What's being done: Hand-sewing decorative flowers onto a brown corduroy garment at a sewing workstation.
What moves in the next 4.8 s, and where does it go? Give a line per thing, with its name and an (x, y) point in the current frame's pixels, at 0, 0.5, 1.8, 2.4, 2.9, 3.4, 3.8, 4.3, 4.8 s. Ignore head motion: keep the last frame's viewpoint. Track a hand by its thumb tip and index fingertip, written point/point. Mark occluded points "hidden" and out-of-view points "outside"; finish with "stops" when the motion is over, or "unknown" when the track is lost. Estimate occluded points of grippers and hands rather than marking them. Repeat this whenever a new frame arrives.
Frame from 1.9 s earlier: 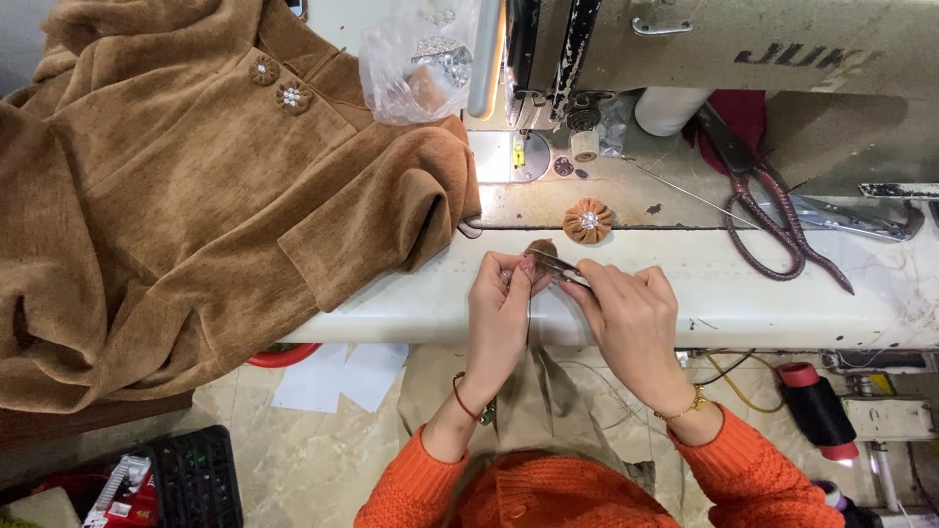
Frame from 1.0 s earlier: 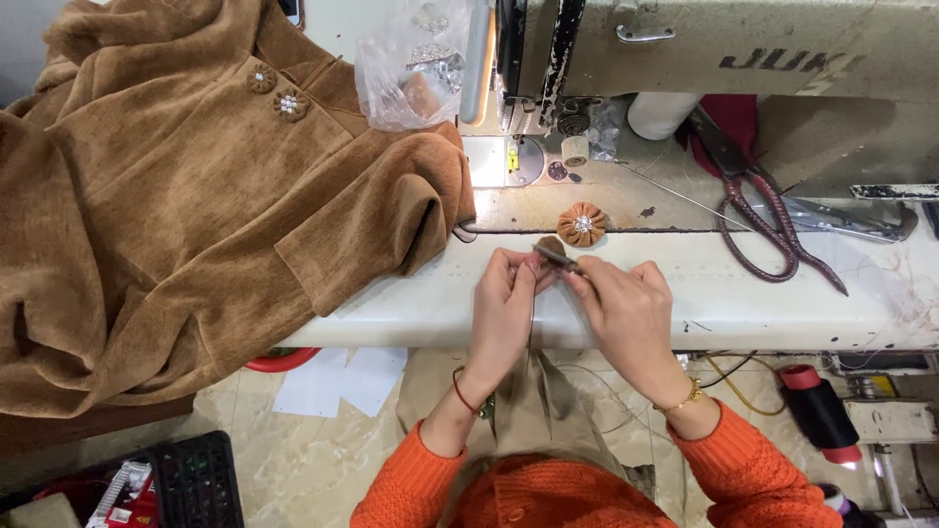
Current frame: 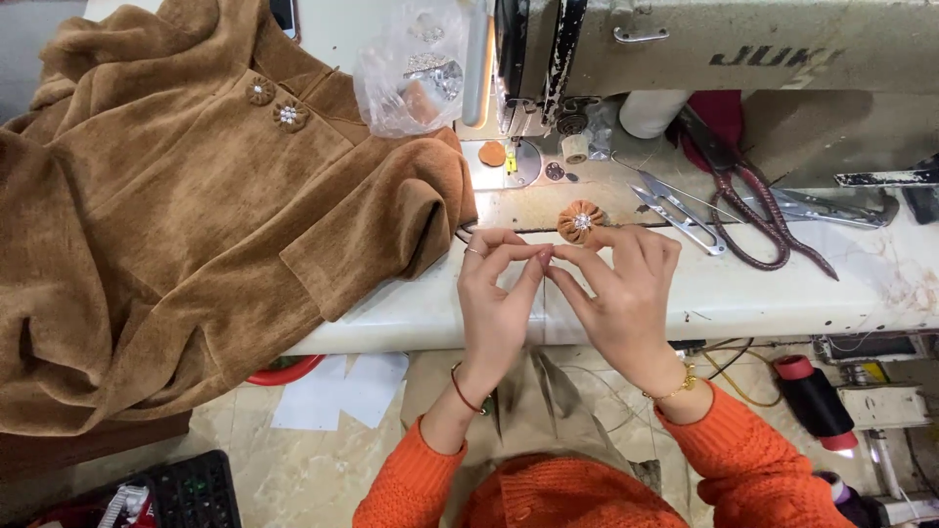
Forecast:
sewing needle with thread: (547, 258) (554, 273) (558, 293) (556, 298) (560, 311) (562, 299) (566, 294) (554, 282) (568, 287)
left hand: (546, 253)/(545, 246) (539, 285)/(547, 265) (548, 296)/(548, 300) (547, 293)/(548, 297) (546, 306)/(549, 302) (545, 297)/(547, 301) (546, 293)/(548, 298) (535, 279)/(538, 281) (561, 290)/(558, 268)
right hand: (552, 262)/(557, 249) (569, 263)/(568, 264) (563, 283)/(571, 291) (558, 297)/(575, 300) (556, 321)/(582, 320) (575, 300)/(606, 304) (582, 289)/(617, 294) (565, 288)/(584, 276) (570, 284)/(585, 281)

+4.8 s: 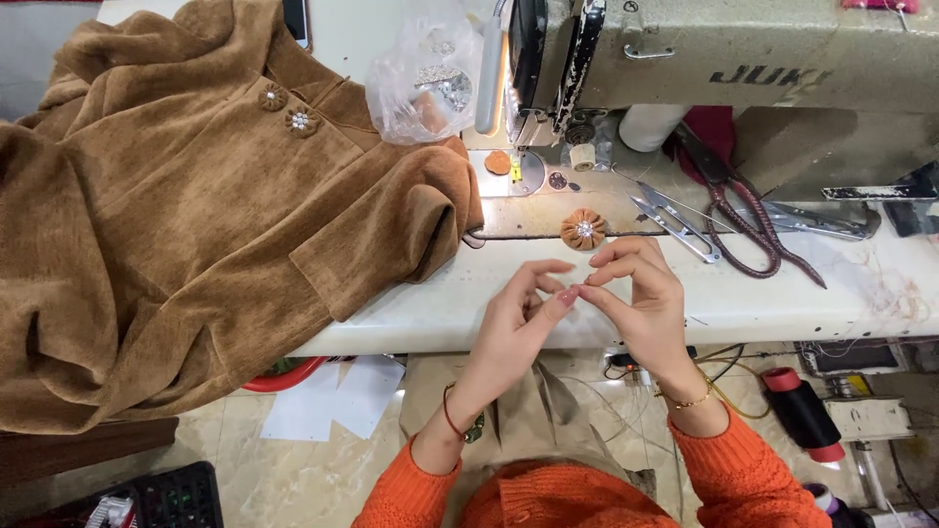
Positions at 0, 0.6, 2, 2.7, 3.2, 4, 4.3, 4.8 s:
metal thread snips: (678, 224) (678, 224) (678, 224) (678, 224) (678, 224) (667, 220) (686, 223) (577, 301)
sewing needle with thread: (575, 287) (565, 287) (553, 288) (563, 295) (561, 286) (550, 274) stops
left hand: (570, 289)/(566, 270) (556, 281)/(557, 287) (546, 293)/(550, 277) (556, 293)/(565, 299) (552, 277)/(564, 284) (541, 273)/(548, 272) (532, 268)/(541, 276) (538, 262)/(548, 272)
right hand: (576, 286)/(592, 283) (561, 309)/(578, 252) (561, 286)/(564, 286) (567, 291)/(569, 294) (602, 274)/(596, 290) (666, 228)/(673, 214) (698, 225)/(690, 227) (571, 311)/(555, 271)

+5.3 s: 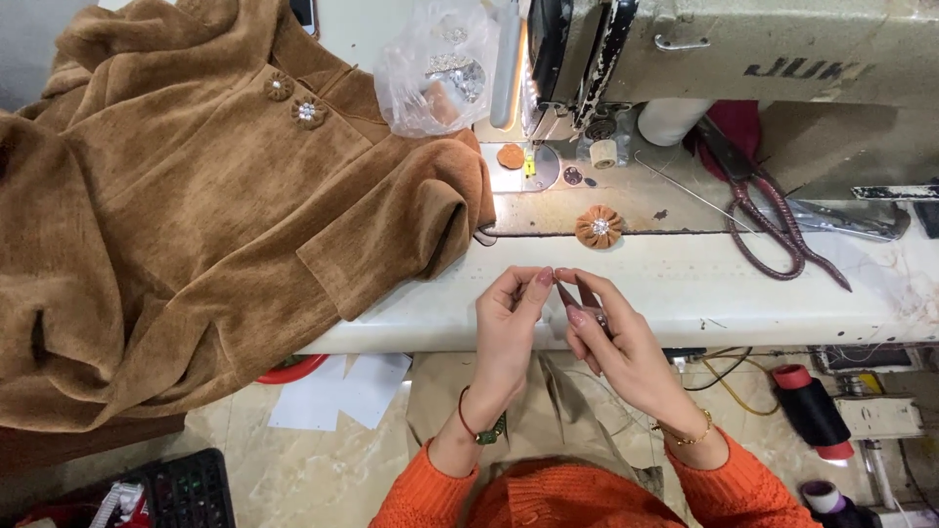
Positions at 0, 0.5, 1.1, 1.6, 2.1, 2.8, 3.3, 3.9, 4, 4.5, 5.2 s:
metal thread snips: (584, 305) (583, 308) (582, 309) (580, 306) (573, 299) (604, 290) (597, 304) (611, 304) (645, 296) (718, 246) (718, 246)
sewing needle with thread: (555, 274) (554, 274) (556, 277) (558, 278) (558, 277) (562, 276) (564, 280) (573, 283) (572, 284) (585, 284) (555, 305)
left hand: (550, 267)/(558, 273) (552, 266)/(558, 275) (553, 265)/(560, 274) (551, 272)/(558, 280) (549, 273)/(557, 283) (548, 270)/(561, 284) (562, 279)/(567, 290) (567, 280)/(573, 294) (565, 275)/(574, 290) (573, 289)/(584, 297) (474, 379)/(481, 383)
right hand: (578, 312)/(558, 276) (577, 313)/(558, 278) (579, 316)/(560, 282) (577, 315)/(562, 280) (577, 313)/(568, 277) (617, 297)/(591, 271) (578, 307)/(584, 278) (591, 297)/(591, 282) (617, 278)/(619, 264) (631, 305)/(616, 254) (625, 292)/(630, 308)

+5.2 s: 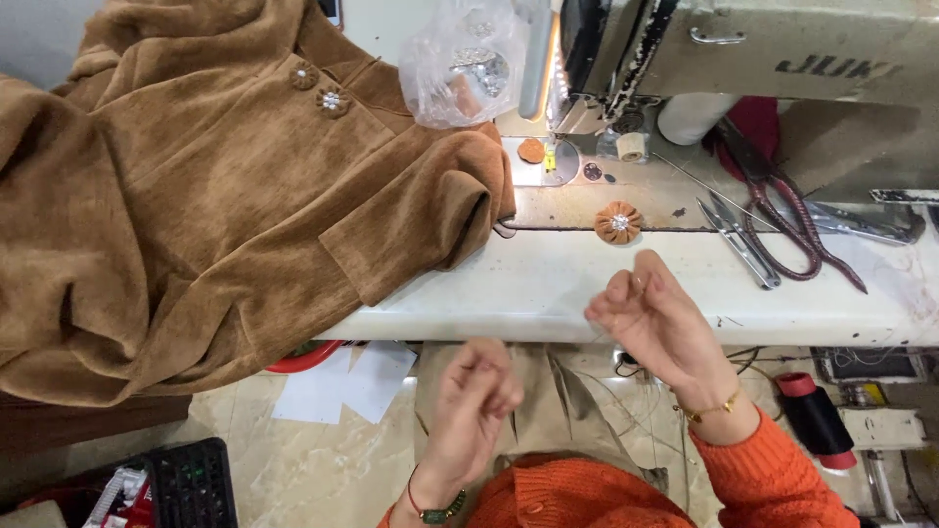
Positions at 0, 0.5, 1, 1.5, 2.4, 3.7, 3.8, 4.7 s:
brown corduroy garment: (239, 197) (219, 196) (209, 203) (215, 215) (245, 233) (282, 209) (282, 210) (274, 214)
small fabric flower: (531, 151) (531, 151) (531, 151) (531, 151) (531, 151) (531, 151) (531, 151) (507, 140)
clear plastic bag of embellishments: (462, 65) (462, 65) (480, 31) (476, 14) (482, 22) stops
sewing needle with thread: (575, 292) (554, 305) hidden hidden hidden hidden hidden hidden
left hand: (493, 362)/(500, 366) (376, 258)/(331, 207) (343, 287)/(347, 271) (368, 313)/(371, 304) (34, 313)/outside (387, 196)/(389, 155) (392, 203)/(396, 162) (360, 167)/(365, 150)
right hand: (647, 279)/(651, 295) (481, 194)/(462, 160) (444, 72)/(451, 6) (412, 111)/(407, 38) (450, 294)/(423, 248) (604, 218)/(600, 189) (625, 204)/(624, 174) (516, 152)/(507, 140)

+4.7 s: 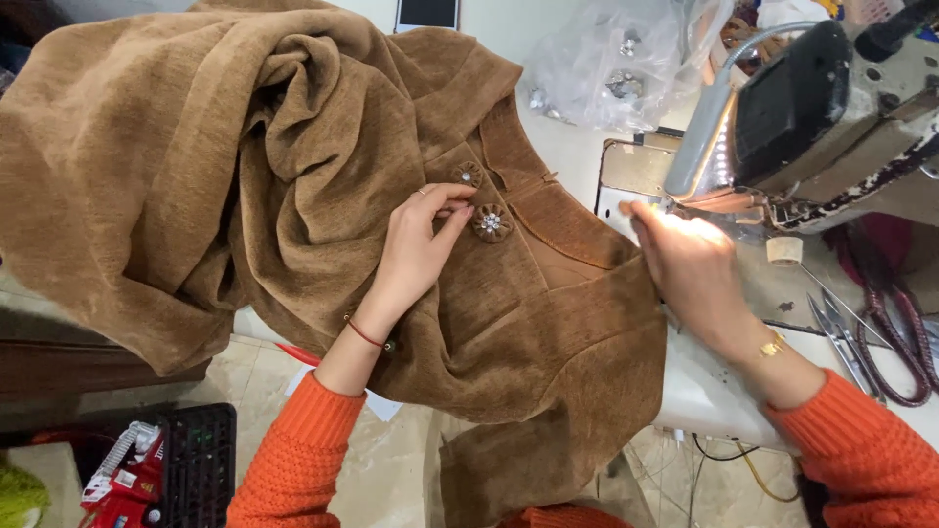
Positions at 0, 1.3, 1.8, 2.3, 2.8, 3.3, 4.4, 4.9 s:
small fabric flower: (628, 208) (522, 278) stops
left hand: (467, 210)/(475, 192) (460, 197)/(452, 158) (466, 189)/(459, 159) (481, 233)/(478, 207) (493, 244)/(479, 203) (490, 242)/(480, 205) (480, 247)/(479, 201) (449, 254)/(453, 223)
right hand: (636, 223)/(628, 209) (533, 221)/(527, 204) (539, 224)/(529, 209) (536, 223)/(526, 212) (536, 225)/(527, 216) (538, 235)/(527, 226) (536, 292)/(514, 261) (546, 235)/(531, 226)

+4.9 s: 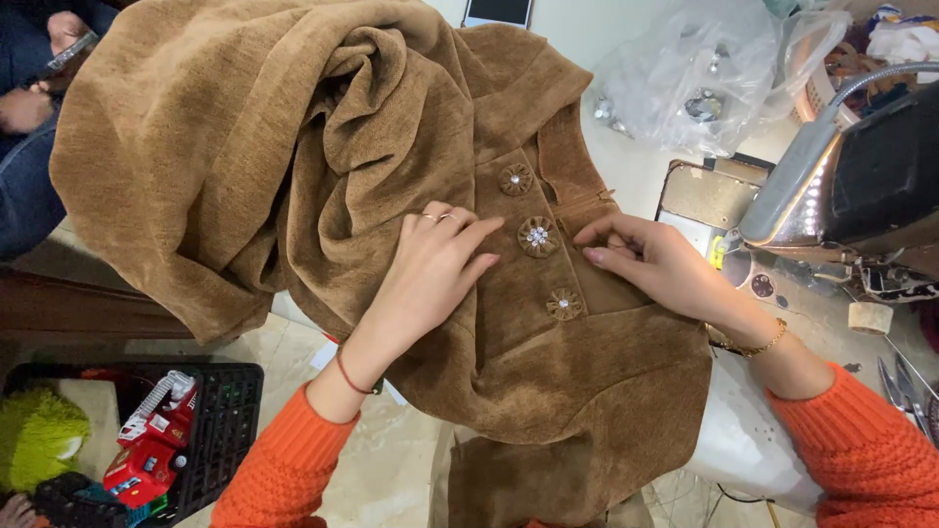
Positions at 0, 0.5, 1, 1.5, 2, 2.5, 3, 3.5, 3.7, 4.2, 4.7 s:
left hand: (491, 262)/(499, 230) (516, 257)/(522, 226) (530, 282)/(540, 242) (518, 280)/(528, 245) (481, 275)/(474, 253) (513, 274)/(513, 239) (460, 256)/(443, 250) (507, 267)/(502, 232) (508, 268)/(505, 228) (511, 263)/(511, 226) (512, 263)/(512, 225)
right hand: (595, 256)/(580, 244) (589, 254)/(578, 244) (591, 246)/(578, 230) (600, 260)/(585, 245) (560, 257)/(550, 228) (591, 255)/(580, 218) (706, 387)/(687, 345) (744, 387)/(731, 341) (727, 372)/(709, 331) (684, 357)/(668, 323) (617, 304)/(605, 280)

